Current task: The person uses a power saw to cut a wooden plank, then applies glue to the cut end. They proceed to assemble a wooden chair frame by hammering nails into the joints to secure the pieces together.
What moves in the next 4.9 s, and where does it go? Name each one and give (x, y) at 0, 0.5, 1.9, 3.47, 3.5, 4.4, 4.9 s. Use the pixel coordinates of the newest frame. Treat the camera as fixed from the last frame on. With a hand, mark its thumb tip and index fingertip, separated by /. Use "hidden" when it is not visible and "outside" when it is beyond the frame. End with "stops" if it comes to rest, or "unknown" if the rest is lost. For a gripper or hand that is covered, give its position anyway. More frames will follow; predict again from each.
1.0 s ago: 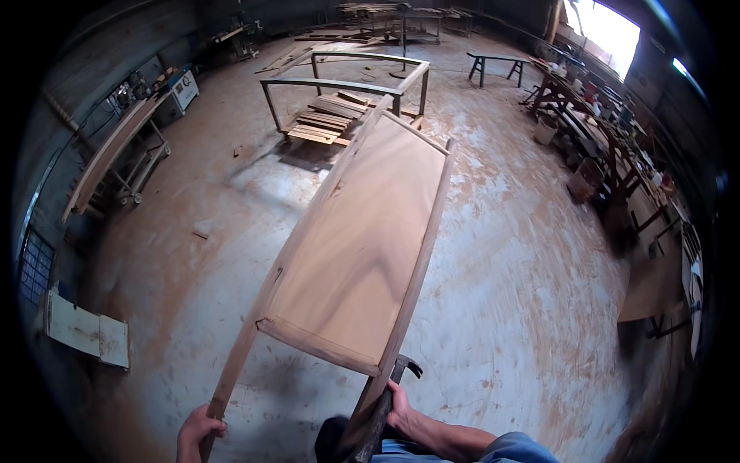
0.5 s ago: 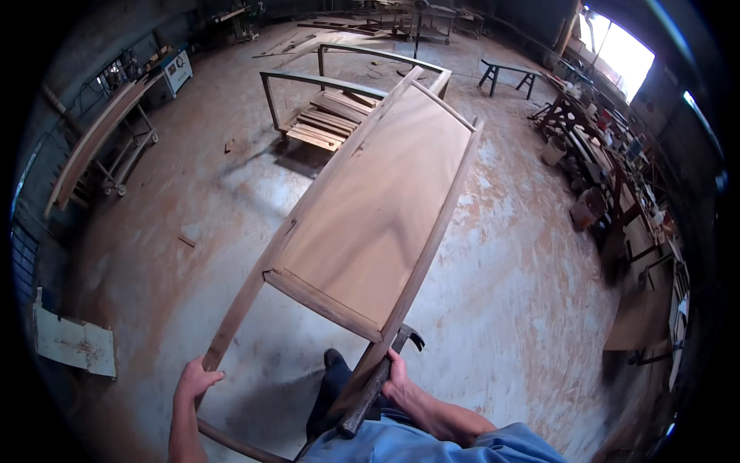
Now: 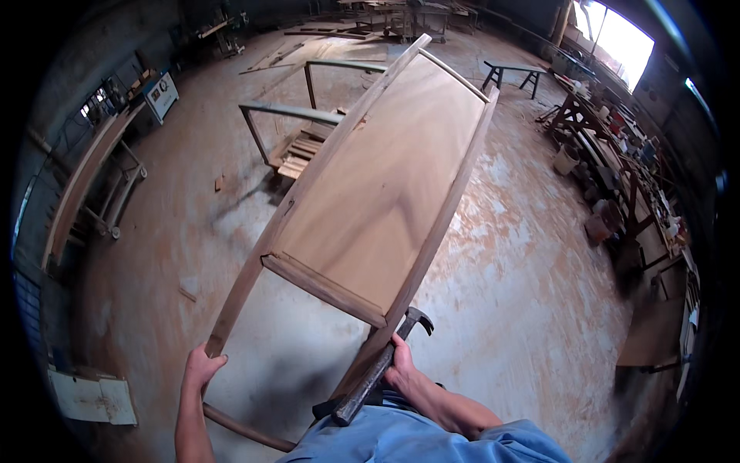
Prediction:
long wooden frame with panel: (328, 278) (328, 173) (307, 95) (304, 83) (304, 83) (308, 83) (301, 71)
claw hammer: (383, 362) (373, 242) (332, 121) (323, 112) (322, 112) (323, 107) (342, 110)
left hand: (223, 359)/(215, 353) (230, 246)/(223, 245) (248, 125)/(241, 128) (232, 136)/(226, 134) (231, 138)/(225, 136) (236, 135)/(228, 135) (249, 124)/(244, 120)
right hand: (390, 329)/(375, 330) (381, 214)/(370, 216) (339, 111)/(335, 112) (326, 108)/(323, 112) (325, 108)/(322, 112) (327, 101)/(324, 104) (345, 101)/(342, 104)

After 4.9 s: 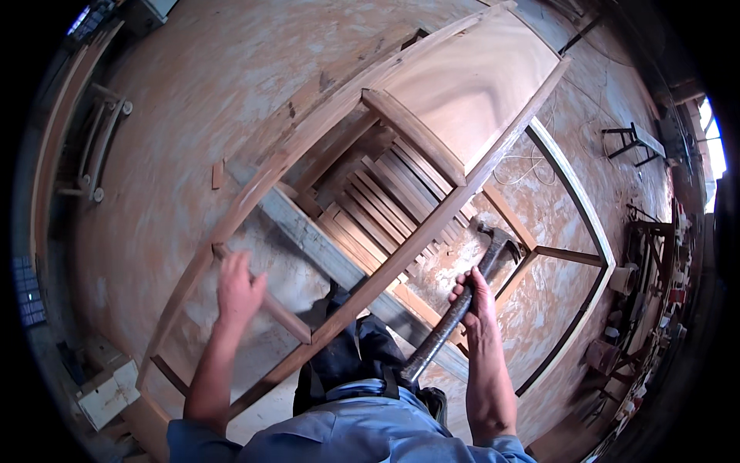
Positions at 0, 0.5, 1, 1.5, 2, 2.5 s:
claw hammer: (460, 303) (494, 351) (476, 365) (448, 386) (436, 401) (456, 421)
left hand: (259, 275)/(246, 253) (342, 371)/(332, 356) (296, 366)/(275, 350) (297, 363)/(282, 347) (291, 359)/(277, 344) (270, 348)/(256, 333)
right hand: (475, 266)/(467, 274) (490, 329)/(487, 342) (469, 362)/(472, 370) (437, 380)/(443, 385) (426, 392)/(430, 396) (448, 421)/(451, 422)

